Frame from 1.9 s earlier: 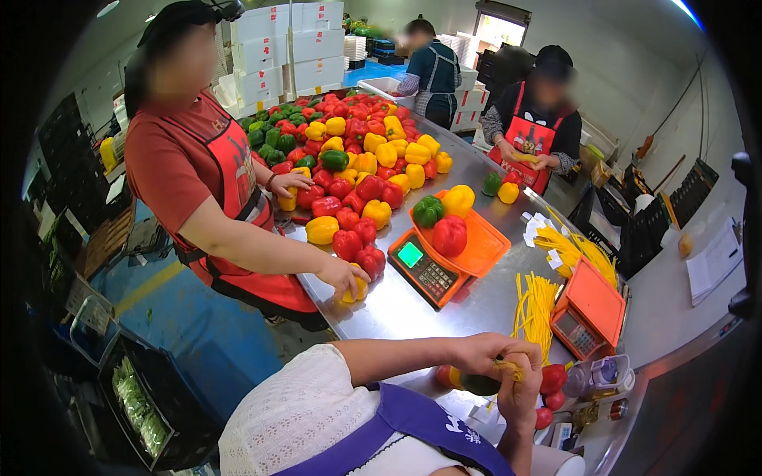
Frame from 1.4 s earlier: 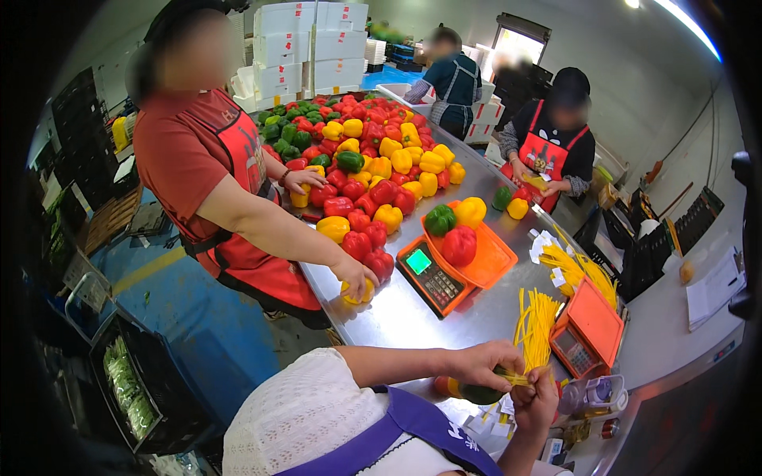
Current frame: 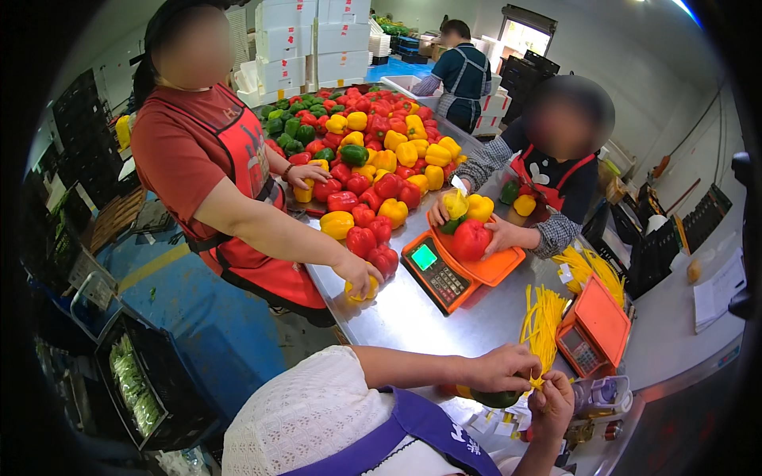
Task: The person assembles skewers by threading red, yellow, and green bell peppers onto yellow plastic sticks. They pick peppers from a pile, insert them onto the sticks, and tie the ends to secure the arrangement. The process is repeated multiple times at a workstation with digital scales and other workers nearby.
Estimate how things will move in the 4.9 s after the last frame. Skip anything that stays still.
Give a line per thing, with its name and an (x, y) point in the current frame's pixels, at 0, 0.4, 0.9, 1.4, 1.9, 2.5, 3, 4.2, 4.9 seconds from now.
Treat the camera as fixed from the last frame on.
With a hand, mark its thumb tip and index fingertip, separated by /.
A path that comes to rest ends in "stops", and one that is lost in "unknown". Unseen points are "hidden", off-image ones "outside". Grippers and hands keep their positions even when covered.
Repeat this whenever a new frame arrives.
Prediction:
right hand: (550, 381)/(548, 377) (547, 386)/(556, 367) (537, 387)/(539, 386) (534, 382)/(548, 365) (537, 382)/(550, 370) (536, 383)/(548, 368) (544, 388)/(548, 386) (534, 386)/(536, 383) (533, 382)/(538, 380)

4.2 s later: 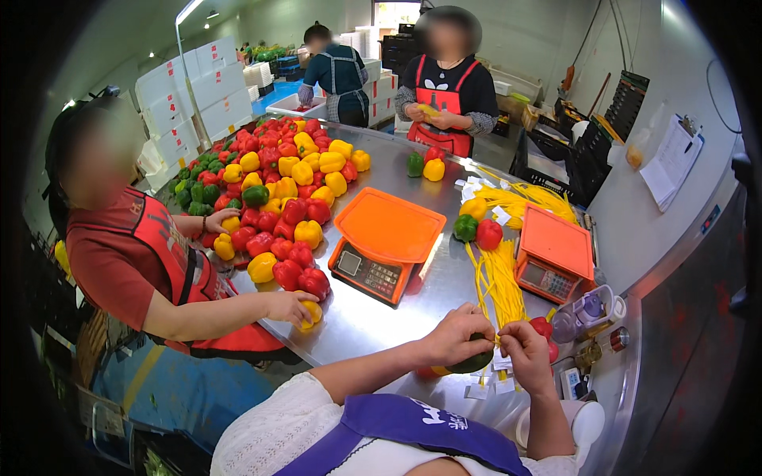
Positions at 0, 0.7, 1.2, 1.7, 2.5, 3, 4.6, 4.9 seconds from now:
net sleeve of three bell peppers: (457, 363) (458, 364) (462, 361) (458, 368) (448, 361) (444, 346) stops
left hand: (489, 346)/(488, 340) (486, 347)/(485, 341) (486, 339)/(486, 335) (482, 358)/(487, 355) (478, 346)/(477, 341) (473, 318)/(466, 319) (444, 314)/(447, 311) (448, 309)/(452, 304)
right hand: (500, 342)/(501, 339) (497, 339)/(500, 335) (497, 335)/(500, 323) (501, 333)/(503, 327) (485, 330)/(492, 325) (482, 319)/(486, 319) (459, 315)/(459, 307) (465, 313)/(468, 310)

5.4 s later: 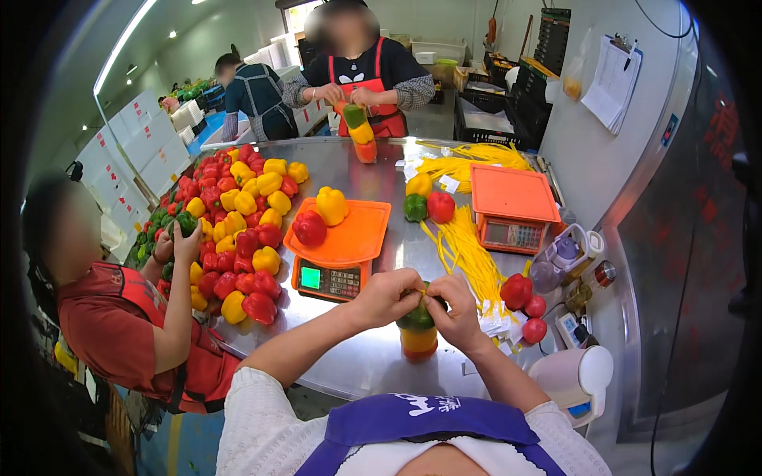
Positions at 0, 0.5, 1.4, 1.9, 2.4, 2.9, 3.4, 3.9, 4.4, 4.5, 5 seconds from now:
net sleeve of three bell peppers: (418, 333) (421, 332) (422, 332) (421, 336) (430, 337) (428, 342) (434, 335) (434, 324) (406, 316) (400, 312) (477, 216)
left hand: (418, 297)/(418, 291) (422, 293)/(423, 290) (421, 293)/(423, 290) (432, 299)/(425, 295) (437, 303)/(435, 296) (440, 304)/(438, 297) (444, 314)/(440, 291) (444, 350)/(424, 304) (395, 314)/(401, 295) (394, 307)/(398, 289) (409, 320)/(399, 301)
right hand: (429, 299)/(432, 297) (427, 295)/(422, 284) (431, 287)/(431, 291) (434, 278)/(434, 282) (447, 285)/(447, 287) (439, 292)/(442, 294) (446, 289)/(447, 292) (438, 306)/(435, 312) (435, 331)/(441, 300) (409, 358)/(420, 310) (477, 236)/(488, 220)

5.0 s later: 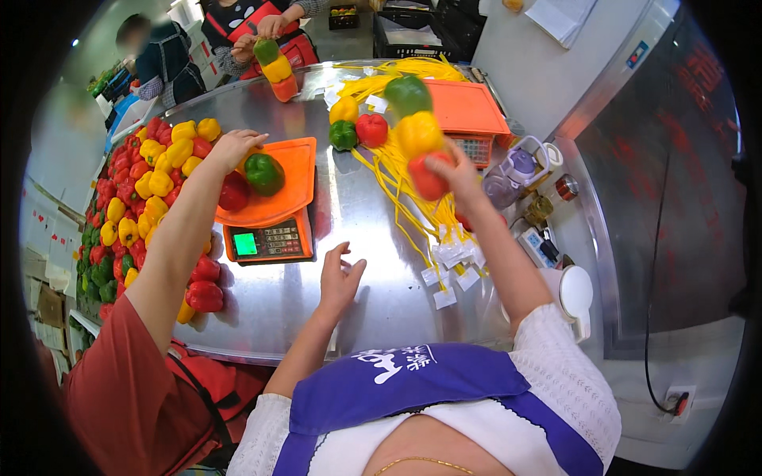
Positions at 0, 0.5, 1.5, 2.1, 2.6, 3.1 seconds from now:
net sleeve of three bell peppers: (419, 134) (448, 82) stops
red bell pepper: (371, 130) (371, 130) (354, 257) (348, 267) stops
green bell pepper: (343, 134) (343, 134) (343, 134) (342, 129) (362, 262) (367, 262)
left hand: (364, 264)/(348, 244) (361, 288)/(356, 282) (344, 285)/(340, 276) (354, 286)/(349, 279) (346, 285)/(336, 267) (352, 287)/(349, 273)
right hand: (427, 159)/(434, 138) (409, 111)/(417, 79) (366, 266)/(343, 246) (340, 142)/(341, 114) (370, 263)/(343, 243) (344, 122)/(341, 101)

